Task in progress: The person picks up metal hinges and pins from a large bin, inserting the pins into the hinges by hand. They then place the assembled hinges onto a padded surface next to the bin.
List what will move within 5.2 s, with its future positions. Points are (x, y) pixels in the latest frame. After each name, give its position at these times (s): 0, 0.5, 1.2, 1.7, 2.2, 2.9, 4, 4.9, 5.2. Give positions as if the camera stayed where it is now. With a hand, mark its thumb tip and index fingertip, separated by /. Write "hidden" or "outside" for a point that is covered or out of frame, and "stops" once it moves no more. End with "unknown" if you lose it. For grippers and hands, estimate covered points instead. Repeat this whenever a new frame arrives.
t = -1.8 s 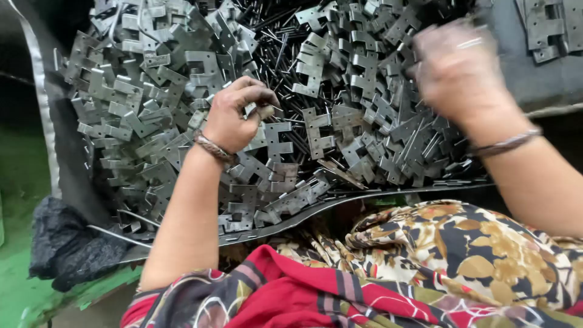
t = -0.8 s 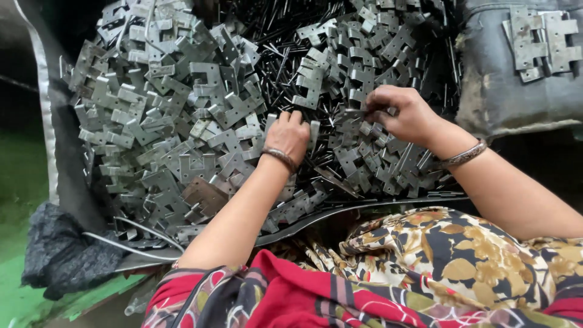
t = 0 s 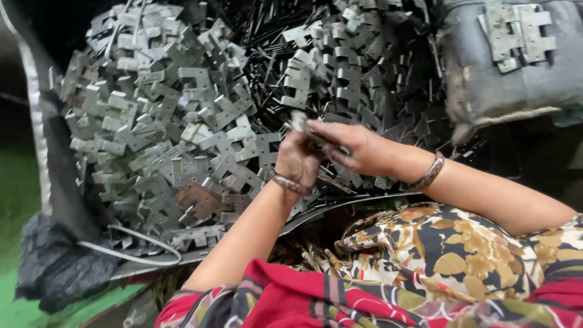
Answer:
notched steel hinge leaf: (305, 135) outside (579, 37) (579, 37) (579, 37) (579, 37) (579, 37) (579, 37) hidden
notched steel hinge leaf: (324, 143) outside (572, 38) (572, 38) (572, 38) (572, 38) (572, 38) (572, 38) hidden
notched steel hinge leaf: hidden hidden hidden (240, 134) (289, 146) (249, 131) (334, 98) hidden hidden
shiny steel hinge leaf: hidden hidden hidden hidden hidden hidden hidden (269, 146) (213, 149)
left hand: (292, 122)/(308, 116) (266, 160)/(262, 133) (297, 157)/(300, 147) (228, 121)/(234, 91) (287, 148)/(290, 145) (256, 115)/(259, 112) (306, 162)/(301, 133) (262, 140)/(264, 134) (204, 123)/(216, 106)
right hand: (326, 151)/(312, 121) outside (341, 144)/(332, 111) (345, 139)/(333, 129) (354, 129)/(343, 122) (334, 153)/(318, 126) (356, 108)/(342, 87) (356, 148)/(345, 126) (359, 171)/(346, 167)

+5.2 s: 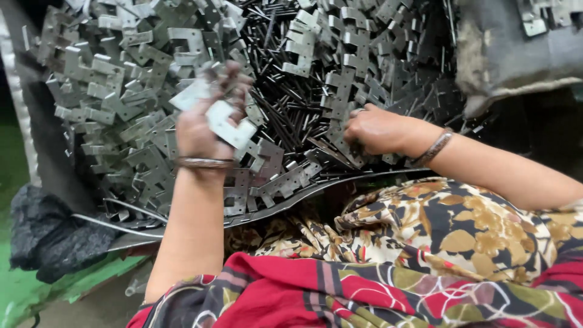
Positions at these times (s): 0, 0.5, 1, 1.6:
shiny steel hinge leaf: (215, 114) (281, 132) (273, 120) (293, 125)
dull grey hinge leaf: (351, 146) (398, 56) (360, 81) (306, 134)
left hand: (205, 84)/(220, 65) (292, 134)/(295, 130) (284, 100)/(283, 88) (278, 106)/(312, 106)
right hand: (368, 147)/(355, 142) (416, 39)/(417, 38) (369, 92)/(357, 71) (316, 161)/(289, 123)

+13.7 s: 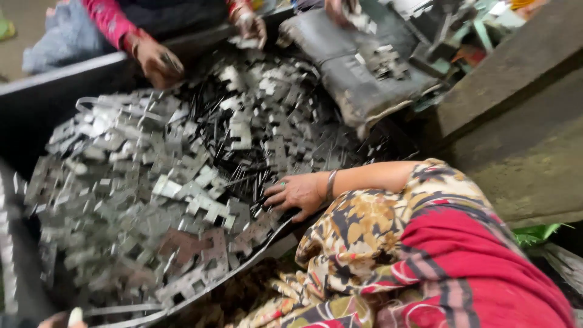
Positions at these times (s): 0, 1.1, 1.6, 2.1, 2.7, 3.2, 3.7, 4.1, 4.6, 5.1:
shiny steel hinge leaf: hidden hidden (228, 233) (136, 256) (186, 210) (292, 99) (400, 75) hidden hidden hidden
small bunch of dark hinge pins: hidden (274, 200) (239, 174) (224, 181) hidden hidden hidden hidden hidden hidden
shiny steel hinge leaf: hidden hidden hidden hidden hidden hidden (157, 215) (167, 184) (222, 206) (196, 198)
right hand: (295, 220)/(275, 210) (287, 206)/(278, 198) (255, 179)/(245, 173) (233, 188)/(222, 182) (222, 224)/(197, 210) (310, 107)/(304, 93) (321, 110)/(312, 99) (274, 163)/(248, 169) (289, 162)/(277, 154) (294, 162)/(294, 157)

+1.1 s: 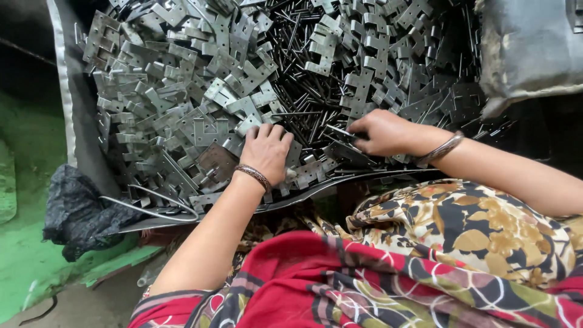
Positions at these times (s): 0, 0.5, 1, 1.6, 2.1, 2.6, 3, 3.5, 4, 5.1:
shiny steel hinge leaf: hidden (293, 156) (199, 156) (263, 117) outside outside hidden hidden hidden hidden
small bunch of dark hinge pins: (344, 133) (319, 88) (298, 91) hidden hidden hidden hidden hidden hidden hidden
shiny steel hinge leaf: hidden hidden hidden hidden hidden (222, 108) (242, 72) (285, 118) (263, 99) outside
left hand: (284, 164)/(289, 137) (292, 154)/(289, 146) (183, 132)/(192, 111) (255, 97)/(269, 94) (247, 124)/(237, 94) (234, 100)/(235, 98) (258, 67)/(264, 59) (291, 122)/(293, 121) (268, 82)/(266, 72) (265, 95)/(256, 63)
right hand: (358, 146)/(350, 132) (336, 100)/(326, 90) (305, 103)/(296, 90) (290, 145)/(268, 118) (473, 24)/outside (476, 35)/(475, 12) (365, 88)/(331, 85) (384, 94)/(372, 78) (390, 96)/(392, 89) outside

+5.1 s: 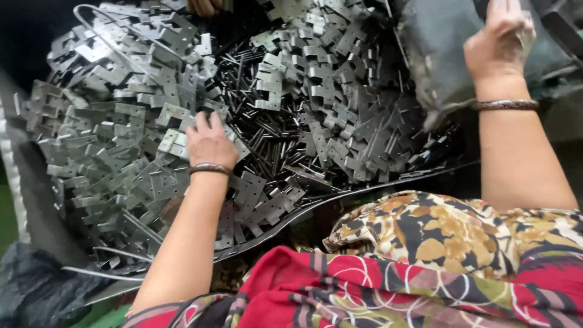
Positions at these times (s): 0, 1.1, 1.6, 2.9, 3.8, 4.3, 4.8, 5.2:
notched steel hinge leaf: hidden (264, 127) (282, 129) hidden hidden hidden hidden hidden
dull grey hinge leaf: hidden (330, 98) (318, 107) hidden hidden hidden hidden hidden
shiny steel hinge leaf: hidden hidden hidden (253, 151) (262, 137) (237, 128) (283, 128) (513, 34)
dark grey hinge leaf: hidden hidden hidden hidden (332, 107) (329, 88) (301, 139) (515, 38)
left hand: (228, 142)/(215, 115) (262, 126)/(263, 115) (276, 129)/(281, 125) (251, 159)/(240, 139) (273, 136)/(274, 133) (234, 107)/(236, 101) (283, 124)/(290, 118) (178, 130)/(158, 117)
right hand: (493, 35)/(492, 19) (326, 103)/(319, 94) (332, 96)/(326, 84) (460, 46)/(457, 19) (341, 98)/(341, 85) (350, 88)/(349, 68) (305, 149)/(283, 125) (480, 26)/(482, 21)

